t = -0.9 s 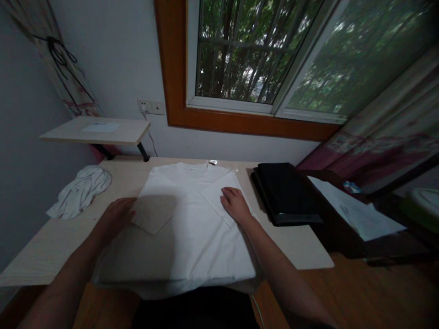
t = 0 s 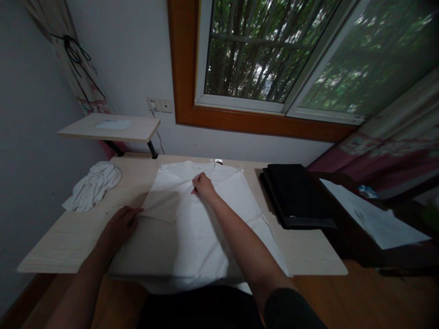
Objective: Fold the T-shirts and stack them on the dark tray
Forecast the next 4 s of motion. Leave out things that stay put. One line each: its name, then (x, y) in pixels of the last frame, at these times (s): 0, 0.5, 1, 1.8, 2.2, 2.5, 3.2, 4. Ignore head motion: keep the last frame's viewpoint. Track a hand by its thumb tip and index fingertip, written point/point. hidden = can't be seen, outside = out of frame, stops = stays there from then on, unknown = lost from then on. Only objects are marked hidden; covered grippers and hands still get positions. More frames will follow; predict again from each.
left hand: (137, 218)/(143, 210) (148, 190)/(152, 187) (163, 167)/(164, 168) (160, 166)/(159, 167) (163, 165)/(165, 164) (174, 177)/(175, 170) (174, 180)/(172, 169) (170, 204)/(171, 191)
right hand: (195, 180)/(195, 180) (181, 199)/(186, 187) (167, 222)/(166, 223) (172, 219)/(168, 223) (172, 219)/(169, 222) (179, 212)/(173, 214) (228, 182)/(232, 174) (237, 205)/(238, 193)

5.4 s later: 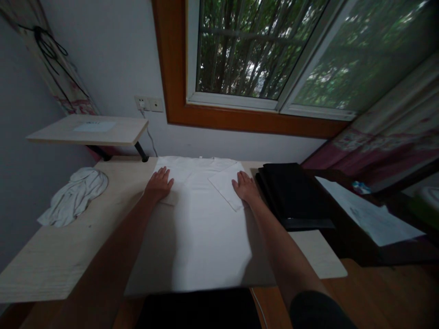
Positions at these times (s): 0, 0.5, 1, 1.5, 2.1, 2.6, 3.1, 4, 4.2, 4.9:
left hand: (172, 180)/(169, 171) (173, 179)/(169, 170) (165, 186)/(164, 176) (177, 199)/(176, 186) (155, 216)/(156, 201) (150, 219)/(153, 206) (148, 218)/(152, 206) (149, 210)/(152, 198) (150, 207)/(152, 196) (153, 197)/(154, 187)
right hand: (234, 181)/(239, 174) (233, 178)/(238, 171) (233, 184)/(235, 175) (233, 198)/(232, 187) (243, 211)/(243, 198) (246, 213)/(244, 200) (246, 212)/(245, 200) (243, 207)/(241, 195) (242, 204)/(241, 193) (239, 195)/(238, 185)

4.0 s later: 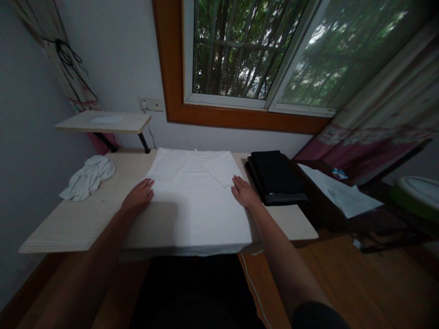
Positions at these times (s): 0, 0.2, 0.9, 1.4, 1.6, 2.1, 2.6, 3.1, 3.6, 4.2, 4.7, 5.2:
left hand: (152, 190)/(154, 182) (153, 188)/(154, 180) (155, 181)/(156, 173) (156, 177)/(158, 170) (157, 176)/(158, 169) (157, 175)/(158, 168) (155, 175)/(158, 170) (151, 176)/(156, 171) (152, 176)/(156, 171) (152, 176)/(156, 171) (152, 176)/(156, 170) (149, 183)/(154, 175)
right hand: (233, 188)/(232, 179) (232, 186)/(232, 177) (231, 180)/(230, 172) (229, 176)/(229, 169) (229, 175)/(229, 168) (229, 174)/(229, 167) (229, 174)/(229, 166) (229, 174)/(229, 167) (229, 174)/(229, 167) (229, 174)/(228, 167) (229, 174)/(229, 167) (233, 178)/(231, 171)

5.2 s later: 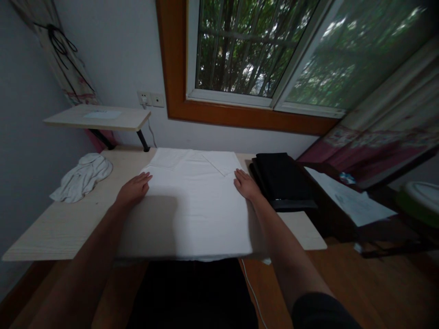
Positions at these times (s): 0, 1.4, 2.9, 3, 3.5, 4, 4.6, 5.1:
left hand: (148, 185)/(153, 176) (136, 199)/(141, 190) (136, 199)/(141, 190) (136, 199)/(141, 190) (136, 199)/(141, 190) (135, 199)/(139, 190) (136, 200)/(141, 192) (134, 208)/(139, 200)
right hand: (236, 180)/(235, 172) (247, 192)/(243, 186) (247, 192)/(243, 186) (247, 192)/(243, 186) (247, 193)/(243, 186) (247, 192)/(243, 186) (251, 194)/(249, 191) (252, 200)/(255, 195)

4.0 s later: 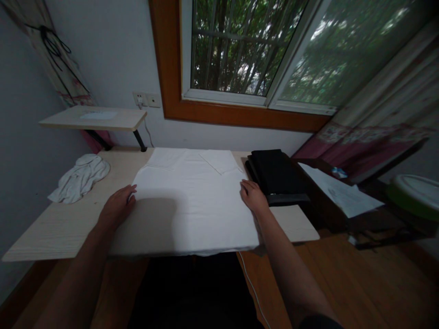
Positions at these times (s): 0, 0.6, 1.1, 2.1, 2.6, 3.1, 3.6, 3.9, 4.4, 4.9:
white T-shirt: (189, 196) (189, 196) (188, 197) (186, 201) (182, 196) (177, 198) (177, 200) (176, 201) (179, 201) (180, 204)
left hand: (134, 198)/(137, 189) (135, 199)/(139, 191) (132, 206)/(137, 199) (122, 209)/(121, 202) (167, 191)/(168, 190) (209, 207)/(210, 193) (203, 213)/(201, 212) (200, 213)/(198, 213) (207, 215)/(206, 216) (180, 186)/(183, 184)
right hand: (243, 188)/(239, 183) (247, 190)/(245, 187) (248, 196)/(250, 191) (244, 204)/(242, 202) (228, 202)/(222, 192) (229, 192)/(223, 193) (223, 177)/(224, 171) (222, 180)/(220, 177) (230, 182)/(227, 176) (230, 182)/(227, 177)

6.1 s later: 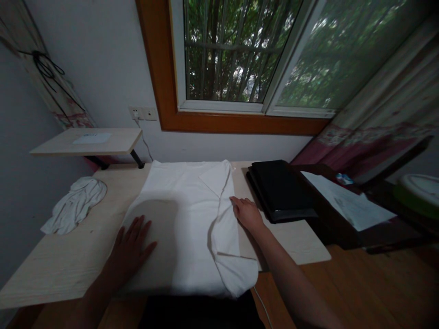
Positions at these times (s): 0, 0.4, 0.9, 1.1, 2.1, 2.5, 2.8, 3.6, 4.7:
white T-shirt: (184, 226) (183, 225) (181, 223) (180, 222) (180, 226) (171, 228) (172, 229) (200, 230) (194, 225)
left hand: (151, 244)/(150, 224) (146, 250)/(147, 234) (208, 209)/(210, 203) (224, 201)/(220, 196) (170, 189)/(165, 189) (140, 209)/(141, 204) (146, 216)/(149, 210) (173, 220)/(177, 216) unknown
right hand: (237, 207)/(231, 199) (239, 206)/(233, 203) (229, 178)/(230, 174) (231, 178)/(230, 176) (183, 159)/(181, 151) (182, 196)/(179, 191) (189, 203)/(185, 197) (225, 209)/(218, 202) (181, 235)/(182, 234)

